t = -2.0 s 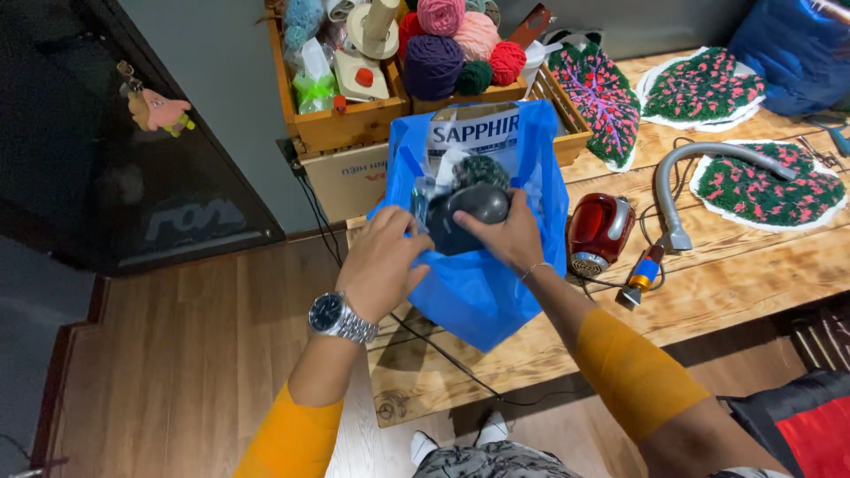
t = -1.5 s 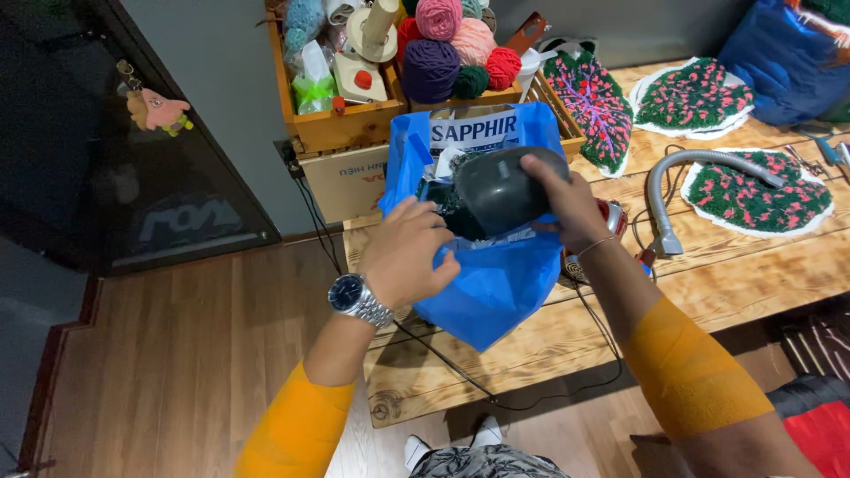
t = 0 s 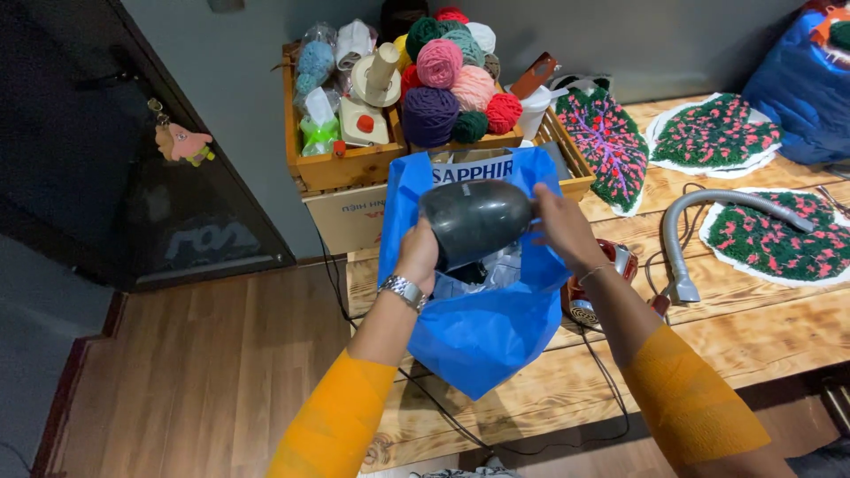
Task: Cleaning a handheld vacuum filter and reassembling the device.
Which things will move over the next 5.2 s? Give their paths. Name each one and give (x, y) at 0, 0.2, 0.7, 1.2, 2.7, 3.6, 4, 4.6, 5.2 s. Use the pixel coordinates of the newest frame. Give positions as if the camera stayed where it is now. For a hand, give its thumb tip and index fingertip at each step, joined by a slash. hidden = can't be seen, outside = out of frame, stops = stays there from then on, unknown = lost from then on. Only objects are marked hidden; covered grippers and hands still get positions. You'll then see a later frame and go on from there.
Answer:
translucent gray dust cup: (475, 220) (463, 224) (443, 224) (447, 218) (461, 209) (482, 211) (477, 214) (479, 207) (480, 197)
left hand: (424, 209)/(448, 217) (416, 207)/(442, 226) (400, 207)/(422, 227) (403, 201)/(426, 217) (421, 204)/(433, 213) (433, 201)/(455, 208) (431, 203)/(453, 209) (425, 195)/(443, 204) (450, 189)/(468, 202)
right hand: (536, 189)/(530, 201) (516, 213)/(538, 184) (593, 167)/(591, 150) (515, 182)/(531, 147) (487, 184)/(481, 181) (512, 189)/(507, 184) (508, 185)/(497, 194) (506, 187)/(511, 185) (485, 189)/(502, 146)

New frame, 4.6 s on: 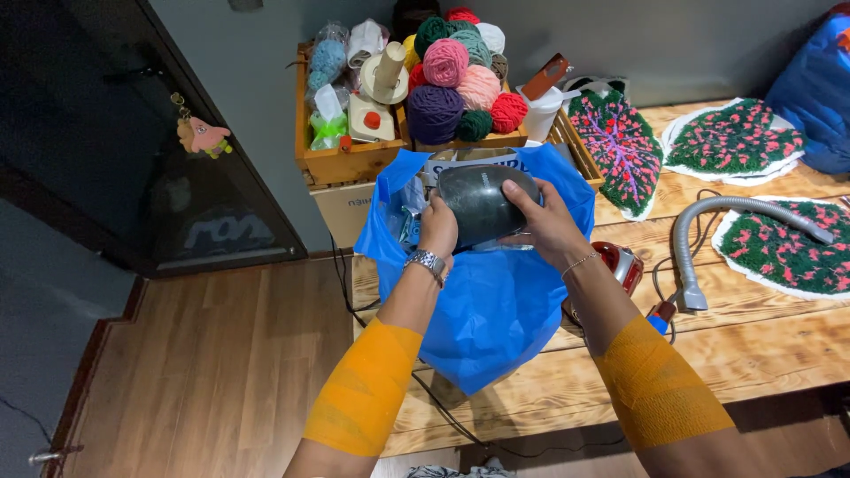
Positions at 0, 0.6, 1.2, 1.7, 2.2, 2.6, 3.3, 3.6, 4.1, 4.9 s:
translucent gray dust cup: (485, 203) (486, 193) (481, 202) (491, 202) (490, 203) (490, 204) (494, 202) (500, 198) (514, 195) (527, 184)
black-rimmed pleated vacuum filter: hidden (450, 186) (451, 192) (448, 198) hidden hidden (447, 206) (446, 205) (444, 211) (439, 209)
left hand: (432, 190)/(450, 199) (456, 183)/(473, 197) (454, 189)/(468, 204) (441, 185)/(463, 195) (432, 180)/(459, 191) (436, 181)/(459, 194) (425, 179)/(446, 187) (434, 180)/(449, 194) (433, 186)/(437, 217) (431, 181)/(426, 218)
right hand: (511, 183)/(518, 182) (489, 185)/(509, 142) (474, 195)/(478, 167) (504, 181)/(510, 173) (502, 181)/(508, 179) (502, 187)/(511, 178) (507, 180)/(512, 176) (508, 178)/(516, 171) (516, 188)/(538, 156) (519, 181)/(564, 130)

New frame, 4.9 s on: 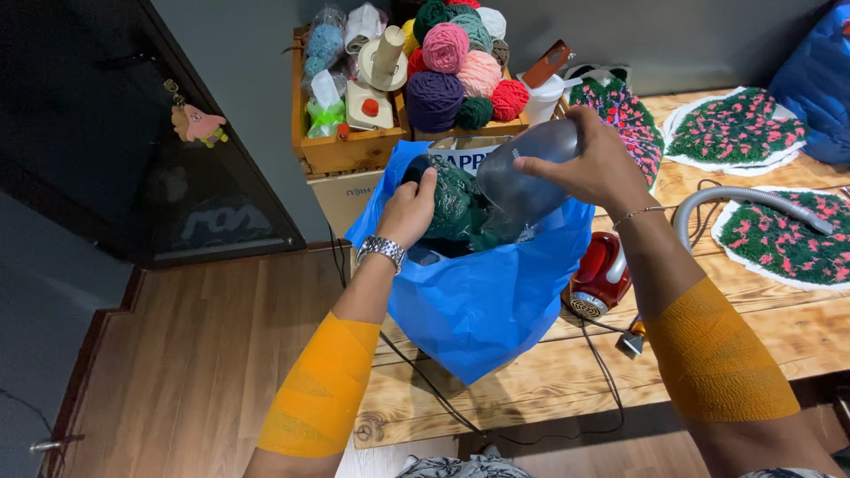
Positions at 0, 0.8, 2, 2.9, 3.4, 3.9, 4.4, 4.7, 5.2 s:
translucent gray dust cup: (529, 173) (532, 184) (685, 165) (586, 333) (583, 342) (559, 351) (576, 341) (581, 332) (580, 331)
left hand: (432, 169)/(426, 207) (427, 170)/(415, 211) (426, 167)/(416, 202) (422, 179)/(409, 216) (420, 175)/(414, 208) (421, 175)/(412, 213) (423, 174)/(419, 212) stops
right hand: (520, 169)/(567, 117) (516, 213)/(553, 125) (695, 178)/(630, 151) (606, 343)/(564, 342) (619, 348)/(580, 353) (580, 328)/(589, 333) (609, 330)/(597, 340) (609, 332)/(596, 344) (605, 326)/(610, 336)

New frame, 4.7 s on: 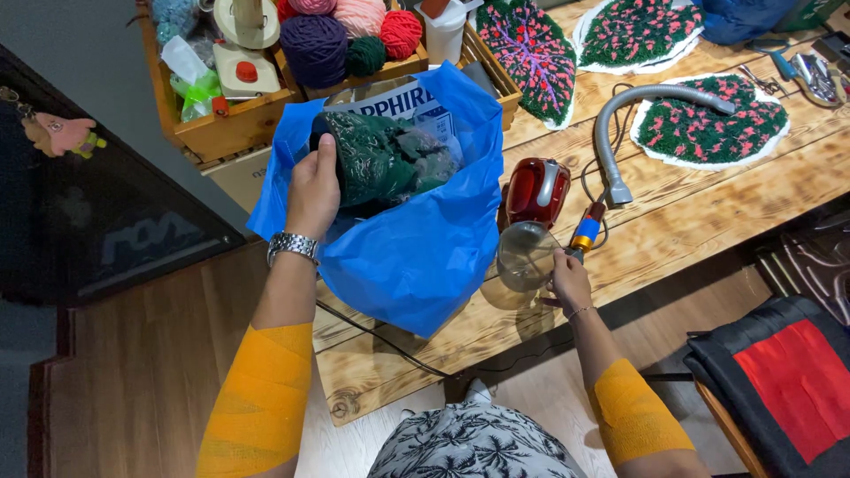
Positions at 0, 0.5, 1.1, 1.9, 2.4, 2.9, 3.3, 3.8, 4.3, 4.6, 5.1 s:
translucent gray dust cup: (526, 258) (524, 257) (478, 257) stops
black-rimmed pleated vacuum filter: (352, 157) (351, 157) (353, 156) (350, 157) (351, 155) (351, 154) (355, 149) (356, 143) (350, 139) stops
clump of green yarn fluff: (382, 161) (383, 159) (382, 160) (362, 168) (379, 160) (356, 168) (358, 180) (360, 182) (344, 187) (340, 199) (351, 203)
left hand: (328, 137)/(337, 178) (324, 136)/(339, 177) (329, 147)/(335, 177) (344, 153)/(350, 159) (328, 151)/(335, 175) (338, 136)/(340, 165) (333, 123)/(341, 150) (346, 141)/(352, 157) (334, 122)/(342, 147) (341, 140)/(351, 142) (338, 135)/(348, 142)
right hand: (558, 249)/(550, 264) (553, 245)/(561, 253) (500, 134)/(513, 121) (371, 160)/(367, 140) (403, 153)/(404, 139) (367, 191)/(367, 161) (378, 222)/(368, 195) (386, 201)/(375, 168) (378, 189)/(369, 164) (380, 217)/(362, 201) (403, 208)/(407, 183)

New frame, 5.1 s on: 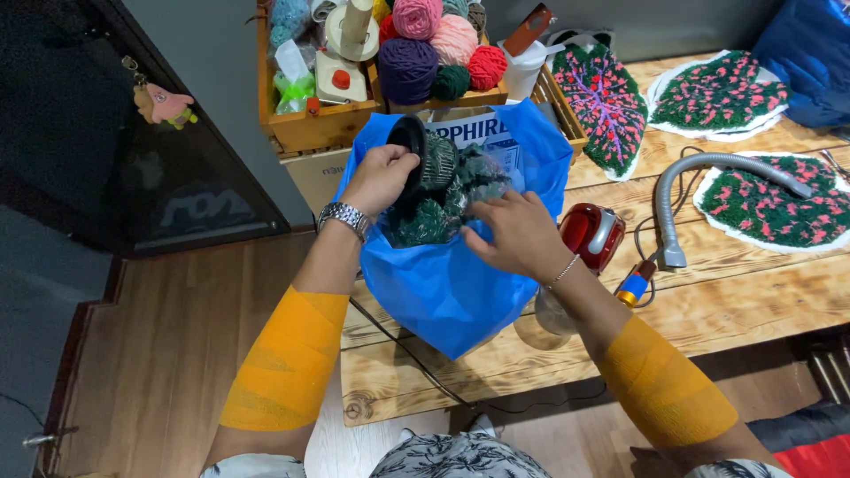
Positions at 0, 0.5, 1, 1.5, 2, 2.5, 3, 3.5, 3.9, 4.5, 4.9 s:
black-rimmed pleated vacuum filter: (424, 159) (426, 172) (425, 191) (429, 167) (422, 161) (429, 160) (432, 164) stops
left hand: (416, 156)/(423, 163) (397, 150)/(407, 173) (412, 171)/(414, 179) (395, 133)/(410, 149) (385, 123)/(412, 147) (400, 135)/(413, 149) (413, 144)/(419, 162) (429, 157)/(433, 175) (422, 159)/(431, 169) (422, 164)/(427, 169) (426, 169)/(431, 169)
right hand: (465, 235)/(473, 213) (502, 283)/(491, 268) (477, 194)/(477, 181) (483, 195)/(465, 169) (473, 202)/(473, 177) (449, 187)/(455, 161) (466, 159)/(472, 151) (462, 161)/(465, 144) (487, 155)/(489, 148) (484, 162)/(489, 156) (456, 176)/(458, 167)

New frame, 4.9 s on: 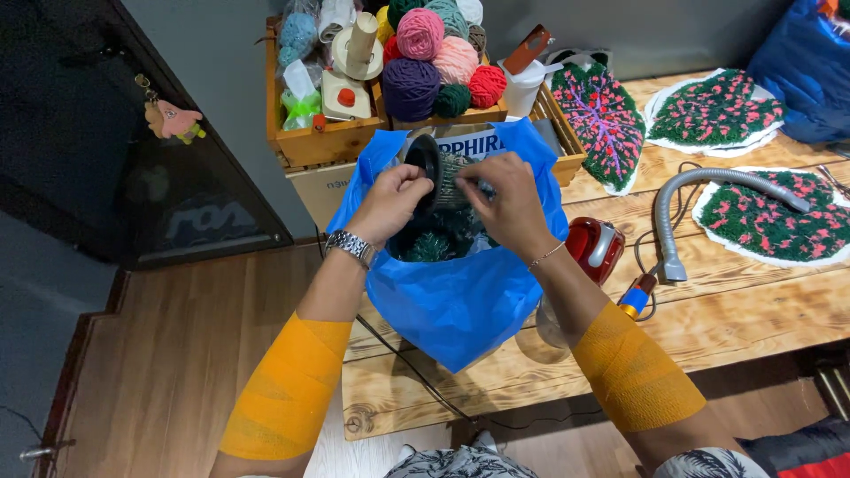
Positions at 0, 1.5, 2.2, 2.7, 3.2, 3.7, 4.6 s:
left hand: (429, 182)/(434, 182) (431, 187)/(429, 185) (427, 191)/(427, 178) (428, 200)/(428, 182) (424, 174)/(440, 186) (431, 186)/(438, 182) (433, 203)/(436, 188)
right hand: (459, 190)/(461, 181) (460, 185)/(463, 179) (482, 175)/(488, 172) (477, 174)/(479, 166) (483, 174)/(484, 169) (475, 173)/(477, 166) (474, 173)/(473, 166)

